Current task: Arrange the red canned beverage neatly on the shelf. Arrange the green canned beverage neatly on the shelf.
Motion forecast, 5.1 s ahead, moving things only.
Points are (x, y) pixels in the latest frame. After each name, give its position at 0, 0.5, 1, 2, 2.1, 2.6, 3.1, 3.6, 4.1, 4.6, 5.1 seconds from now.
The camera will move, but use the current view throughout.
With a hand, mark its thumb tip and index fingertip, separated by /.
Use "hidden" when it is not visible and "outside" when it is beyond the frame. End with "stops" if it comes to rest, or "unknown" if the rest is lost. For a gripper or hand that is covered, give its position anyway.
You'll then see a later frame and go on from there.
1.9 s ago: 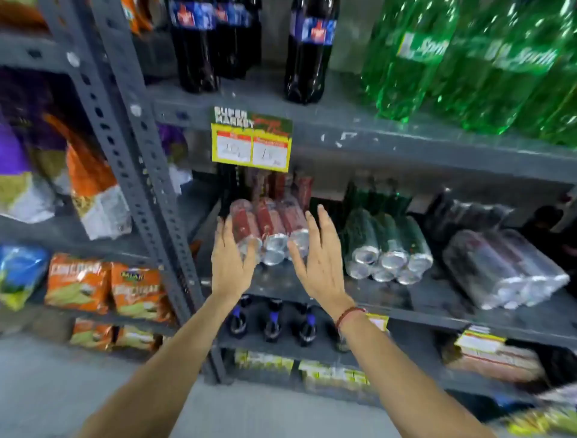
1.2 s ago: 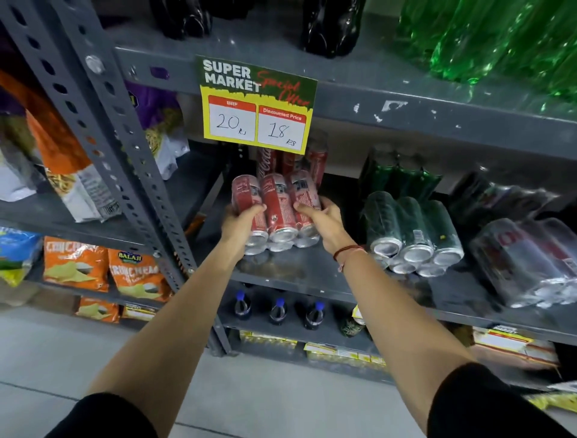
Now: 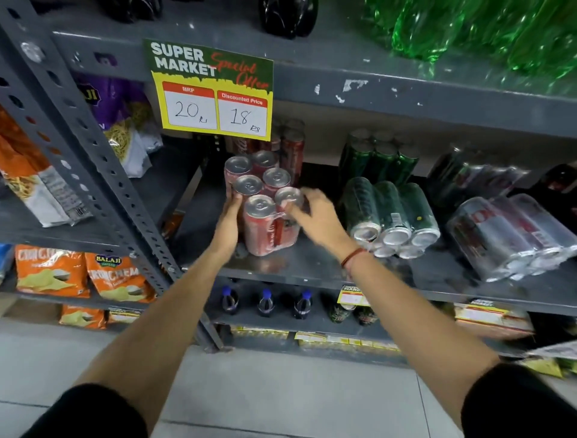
red Coca-Cola can six-pack: (263, 203) (263, 206) (257, 199) (232, 207) stops
left hand: (245, 192)/(245, 188) (282, 234)/(232, 218) (290, 229)/(213, 208) (306, 198)/(282, 168) (347, 194)/(333, 168) (378, 194)/(352, 199) (375, 221)/(351, 199) (384, 215)/(370, 204) (370, 240)/(355, 231) (387, 249)/(355, 216) (470, 248)/(464, 218)
right hand: (283, 204)/(294, 200) (271, 164)/(279, 156) (260, 177)/(275, 162) (373, 179)/(384, 180) (407, 184)/(420, 184) (412, 207)/(409, 211) (418, 220)/(428, 204) (436, 187)/(426, 190) (438, 186)/(429, 188) (429, 206)/(433, 202) (535, 194)/(534, 198)

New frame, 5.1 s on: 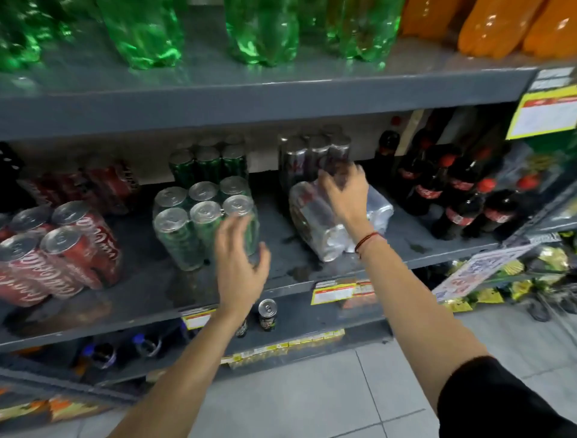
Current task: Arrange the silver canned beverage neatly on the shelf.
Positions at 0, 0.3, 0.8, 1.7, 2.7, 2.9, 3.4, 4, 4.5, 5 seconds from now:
silver Diet Coke can six-pack: (339, 217) (336, 214) (344, 201) (344, 203) (335, 203) (338, 201) (336, 202) (354, 223) (355, 226) (362, 225)
left hand: (263, 243)/(249, 215) (332, 201)/(304, 208) (332, 204)/(315, 189) (317, 204)/(303, 198) (317, 201)/(294, 195) (306, 183)/(298, 183) (324, 248)/(300, 217) (331, 273)/(315, 238) (329, 274)/(314, 242) (290, 261)/(277, 247)
right hand: (319, 171)/(332, 174) (350, 184)/(368, 188) (363, 198)/(375, 194) (393, 176)/(379, 186) (375, 171)/(370, 177) (376, 186)/(379, 190) (356, 236)/(366, 213) (372, 264)/(384, 237) (374, 268)/(386, 239) (356, 280)/(367, 278)

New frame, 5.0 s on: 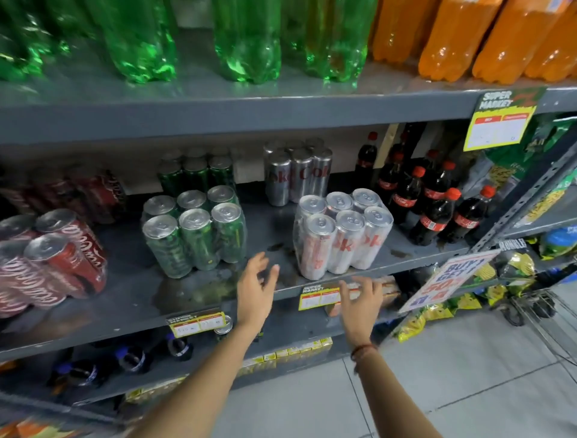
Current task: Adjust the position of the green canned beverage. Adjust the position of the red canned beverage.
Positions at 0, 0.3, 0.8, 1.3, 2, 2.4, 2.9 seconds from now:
red Coca-Cola can six-pack: (47, 262) (47, 262) (47, 262) (47, 262) (47, 262) (47, 262) (92, 251)
green can six-pack: (194, 231) (194, 231) (199, 232) (206, 256) stops
left hand: (277, 267)/(265, 254) (168, 273)/(155, 263) (181, 283)/(162, 248) (182, 309)/(161, 272) (180, 311)/(162, 273) (33, 315)/(25, 304) (9, 311)/outside
right hand: (341, 284)/(351, 282) (247, 267)/(263, 256) (220, 270)/(242, 236) (233, 298)/(251, 260) (232, 298)/(255, 261) (153, 310)/(153, 308) (52, 308)/(97, 259)

